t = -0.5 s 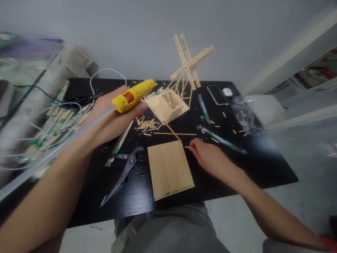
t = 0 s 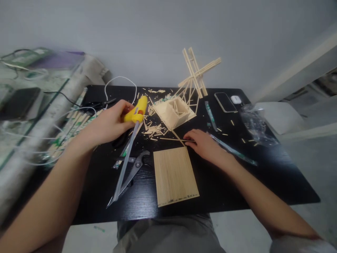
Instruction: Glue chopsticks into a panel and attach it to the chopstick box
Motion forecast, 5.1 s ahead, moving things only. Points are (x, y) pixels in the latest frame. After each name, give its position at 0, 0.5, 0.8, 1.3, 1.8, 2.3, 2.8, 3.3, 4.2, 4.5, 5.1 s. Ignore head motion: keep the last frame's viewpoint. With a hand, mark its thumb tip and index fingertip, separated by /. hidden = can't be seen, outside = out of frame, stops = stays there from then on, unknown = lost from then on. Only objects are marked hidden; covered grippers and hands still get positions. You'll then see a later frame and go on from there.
yellow hot glue gun: (138, 112) (129, 116) (141, 122) (141, 122) (141, 122) (141, 122) (141, 122) hidden hidden hidden hidden
dark metal cutting pliers: (134, 171) (134, 171) (134, 171) (129, 176) (131, 153) (135, 101) (159, 84) (174, 96) (178, 98) stops
wooden chopstick: (176, 140) (193, 132) (201, 122) (221, 121) (224, 121) hidden (235, 71) (222, 83) (223, 86) stops
left hand: (136, 123)/(132, 113) (124, 126)/(126, 118) (125, 136)/(120, 134) (115, 189)/(121, 161) unknown
right hand: (187, 141)/(184, 141) (197, 133)/(194, 136) (205, 128)/(198, 126) (214, 121)/(215, 123) (219, 121)/(218, 123) outside (230, 80)/(218, 69) (210, 92)/(200, 91) (206, 94)/(202, 97) stops

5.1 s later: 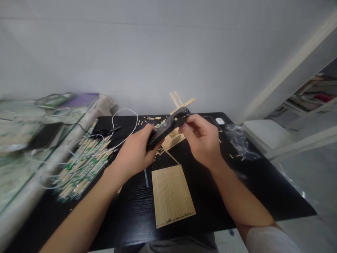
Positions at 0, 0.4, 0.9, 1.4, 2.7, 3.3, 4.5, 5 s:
dark metal cutting pliers: (167, 127) (167, 127) (166, 127) (165, 127) (165, 130) (158, 132) (161, 129) (162, 128)
wooden chopstick: (186, 122) (186, 122) (185, 122) (184, 122) (180, 128) (191, 155) (195, 157) (190, 144)
left hand: (160, 141)/(156, 139) (158, 141)/(155, 139) (153, 141)/(151, 140) (160, 138)/(150, 141) (162, 140)/(149, 144) (162, 137)/(145, 148) (162, 136)/(146, 134) (162, 136)/(145, 140)
right hand: (179, 125)/(178, 127) (179, 125)/(178, 128) (179, 123)/(179, 130) (177, 123)/(177, 132) (175, 125)/(173, 136) (168, 124)/(168, 132) (174, 120)/(176, 133) (173, 121)/(177, 135)

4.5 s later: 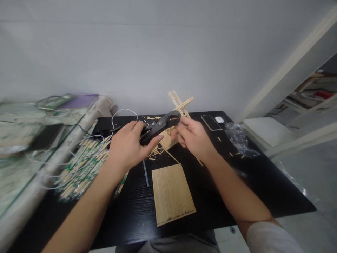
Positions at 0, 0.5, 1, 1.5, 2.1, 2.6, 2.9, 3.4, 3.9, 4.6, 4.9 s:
yellow hot glue gun: hidden hidden (137, 145) (137, 145) (137, 145) (140, 143) (136, 143) (137, 162) stops
dark metal cutting pliers: (160, 127) (160, 127) (135, 137) (119, 187) stops
wooden chopstick: (194, 155) (188, 142) (197, 150) (213, 144) (234, 138) (236, 153) (185, 170) (183, 176) (181, 176) (180, 172) (180, 173)
left hand: (161, 135)/(145, 134) (161, 135)/(144, 139) (139, 146)/(132, 142) (118, 193)/(114, 177) (131, 164)/(128, 155) (133, 152)/(130, 144) (128, 149)/(128, 140) (136, 171)/(129, 175) (138, 171)/(132, 175) (138, 171)/(131, 175) (138, 172)/(134, 174)
right hand: (172, 118)/(175, 132) (172, 120)/(176, 133) (182, 126)/(179, 125) (189, 157)/(187, 162) (211, 144)/(207, 147) (200, 165)/(196, 167) (164, 179)/(161, 180) (162, 173)/(160, 173) stops

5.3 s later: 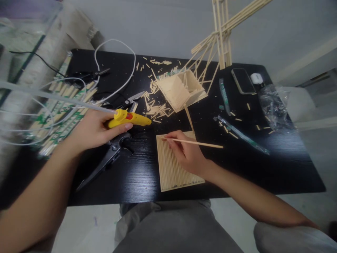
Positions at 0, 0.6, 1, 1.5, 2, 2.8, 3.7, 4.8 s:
yellow hot glue gun: (129, 119) (135, 108) stops
wooden chopstick: (192, 143) (186, 133) (185, 131) (176, 122) (167, 118) (155, 119) (158, 120) (170, 120)
left hand: (131, 126)/(124, 126) (127, 113)/(132, 103) (128, 115)/(133, 104) (159, 135)/(162, 129) (160, 134)/(160, 135) (159, 135)/(160, 135) stops
right hand: (168, 141)/(165, 141) (166, 135)/(162, 138) (165, 136)/(162, 138) (160, 134)/(157, 133) (165, 140)/(165, 142) (190, 134)/(186, 131) (187, 136)/(185, 133) (180, 126)/(175, 105)

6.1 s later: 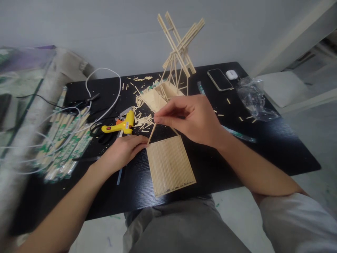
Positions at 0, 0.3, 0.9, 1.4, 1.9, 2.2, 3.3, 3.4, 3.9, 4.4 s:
left hand: (148, 145)/(149, 145) (148, 145)/(149, 145) (148, 146)/(149, 145) (146, 145)/(147, 143) (148, 147)/(147, 148) (149, 147)/(148, 149) (133, 133)/(134, 135) (136, 135)/(137, 135) (107, 118)/(106, 124) (137, 136)/(136, 147)

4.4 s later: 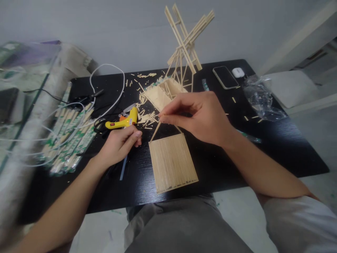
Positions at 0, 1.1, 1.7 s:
left hand: (141, 133)/(139, 143) (147, 138)/(145, 140) (149, 141)/(148, 141)

